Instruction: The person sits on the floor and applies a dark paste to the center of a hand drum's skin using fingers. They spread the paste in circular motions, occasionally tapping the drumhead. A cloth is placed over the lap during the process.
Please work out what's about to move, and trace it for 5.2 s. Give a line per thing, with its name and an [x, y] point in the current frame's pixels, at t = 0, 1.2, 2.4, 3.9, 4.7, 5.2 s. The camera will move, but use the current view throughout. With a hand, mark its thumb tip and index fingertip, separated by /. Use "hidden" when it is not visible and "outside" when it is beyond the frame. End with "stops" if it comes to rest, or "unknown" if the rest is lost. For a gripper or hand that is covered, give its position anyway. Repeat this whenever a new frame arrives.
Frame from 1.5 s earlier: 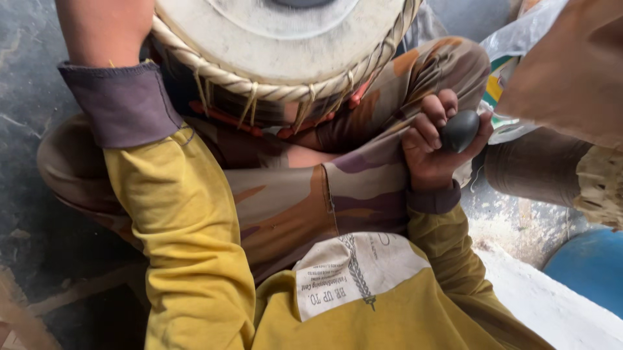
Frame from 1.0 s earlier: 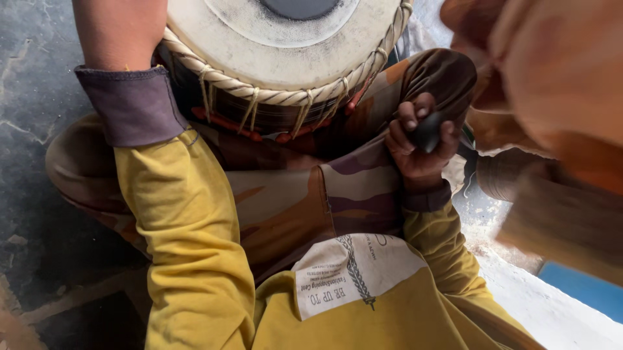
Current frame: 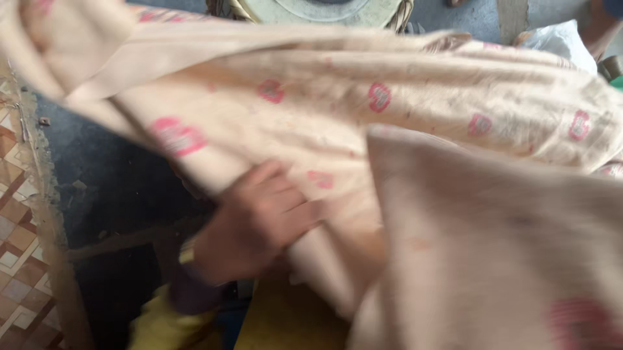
smooth black stone: hidden [469, 154] [397, 176] [387, 154] [346, 145] [316, 154]
beige patterned cloth: [341, 146] [307, 156] [288, 143] [286, 131] [258, 173] [257, 177]
left hand: [315, 233]/[326, 200] [52, 244]/[41, 230] [96, 104]/[99, 112] [386, 117]/[387, 98] [367, 141]/[366, 132] [336, 144]/[336, 140]
right hand: [343, 349]/[328, 319] [473, 141]/[464, 137] [383, 180]/[388, 167] [381, 149]/[392, 135] [386, 91]/[398, 92] [345, 136]/[347, 126]

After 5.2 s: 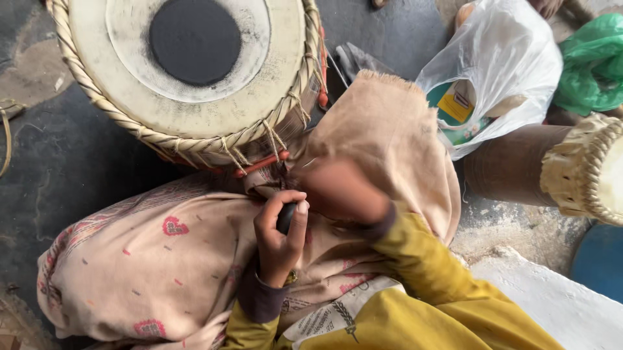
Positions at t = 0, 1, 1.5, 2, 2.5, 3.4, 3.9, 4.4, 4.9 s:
tabla hand drum: [195, 73] [195, 73] [195, 73] [195, 73] [195, 73] [195, 73] [195, 73] [195, 73] [217, 39]
smooth black stone: [287, 217] [288, 205] [283, 202] [296, 202] [293, 198] [287, 197] [298, 192] [328, 156] [306, 1]
grey stained rag: [362, 60] [362, 60] [362, 60] [362, 60] [362, 60] [356, 37] [363, 38] stops
left hand: [303, 200]/[302, 193] [302, 192]/[301, 187] [293, 189]/[291, 178] [262, 185]/[279, 159] [291, 185]/[295, 173] [290, 187]/[291, 177] [285, 182]/[295, 162] [310, 192]/[313, 144] [202, 99]/[145, 79]
right hand: [315, 167]/[314, 154] [294, 165]/[294, 142] [287, 181]/[281, 155] [297, 230]/[289, 179] [395, 44]/[400, 30] [350, 17]/[358, 7] [365, 75]/[344, 65] [351, 151]/[325, 126] outside

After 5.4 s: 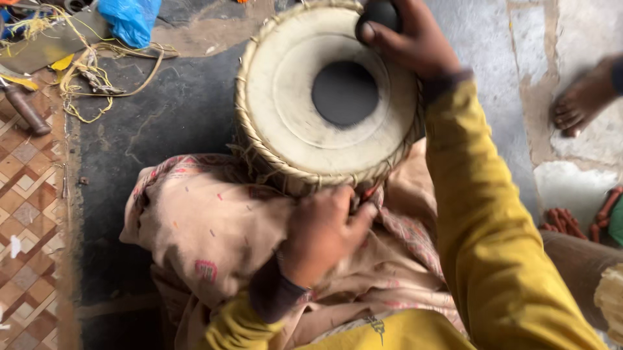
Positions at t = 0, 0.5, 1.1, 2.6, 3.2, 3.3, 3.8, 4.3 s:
smooth black stone: [380, 19] [379, 60] [332, 143] [369, 68] [369, 53] [369, 51] [342, 98] [317, 143]
left hand: [366, 201]/[345, 183] [296, 82]/[262, 51] [298, 84]/[257, 44] [285, 79]/[251, 33] [287, 75]/[243, 38] [286, 74]/[243, 38] [283, 79]/[241, 43] [291, 80]/[263, 41]
right hand: [368, 36]/[376, 17] [368, 73]/[387, 37] [336, 134]/[335, 112] [351, 104]/[345, 89] [345, 102]/[336, 82] [352, 88]/[347, 67] [339, 116]/[331, 93] [319, 139]/[319, 111]

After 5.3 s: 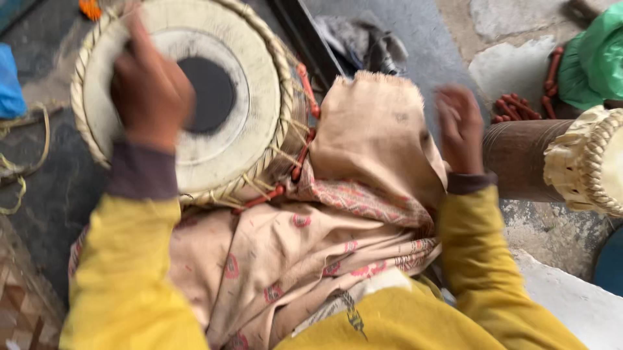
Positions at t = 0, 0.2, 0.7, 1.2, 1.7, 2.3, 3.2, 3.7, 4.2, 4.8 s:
left hand: [173, 49]/[148, 1] [198, 63]/[189, 21] [189, 69]/[182, 33] [188, 63]/[189, 29] [216, 59]/[218, 23] [217, 34]/[208, 29] [208, 42]/outside [263, 82]/[230, 31] unknown
right hand: [420, 119]/[434, 90] [416, 159]/[427, 143] [401, 175]/[410, 160] [393, 149]/[402, 133] [398, 90]/[406, 69] [292, 108]/[307, 57] [301, 129]/[309, 71] [308, 133]/[315, 75] [305, 122]/[313, 61] [266, 110]/[263, 95]

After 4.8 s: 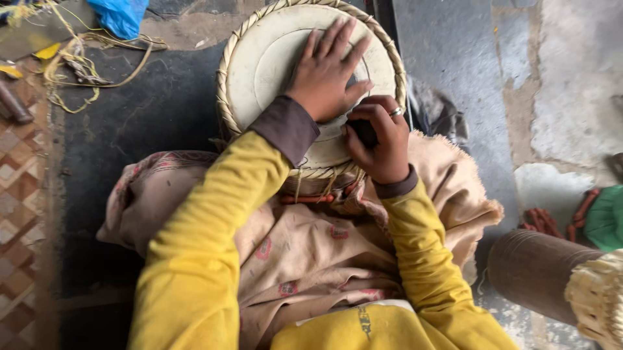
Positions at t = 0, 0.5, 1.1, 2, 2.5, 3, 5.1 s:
tabla hand drum: [311, 97] [311, 98] [312, 96] [331, 111] [335, 106] [335, 110] [308, 117]
smooth black stone: [363, 131] [366, 137] [372, 143] [327, 135] [304, 132] hidden hidden
left hand: [375, 79]/[372, 24] [361, 62]/[353, 9] [360, 66]/[334, 12] [271, 66]/[245, 34] [263, 65]/[241, 29] [255, 60]/[242, 23] [228, 65]/[228, 36]
right hand: [353, 133]/[359, 120] [347, 137]/[360, 122] [361, 136]/[374, 120] [333, 59]/[347, 43] [302, 103]/[304, 86] [316, 100]/[315, 80] unknown

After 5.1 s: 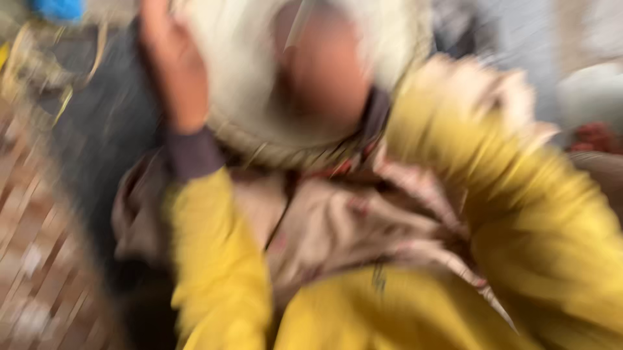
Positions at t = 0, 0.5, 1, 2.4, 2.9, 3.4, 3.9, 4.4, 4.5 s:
tabla hand drum: [302, 68] [278, 47] [282, 47] [283, 46] [288, 50] [289, 57] [292, 59] [282, 54] [285, 55]
left hand: [189, 25]/outside [352, 111]/[367, 57] [350, 57]/outside [325, 107]/[299, 30] [320, 107]/[294, 38] [320, 106]/[289, 48] [326, 106]/[298, 46] [332, 106]/[309, 42] [331, 107]/[307, 44]

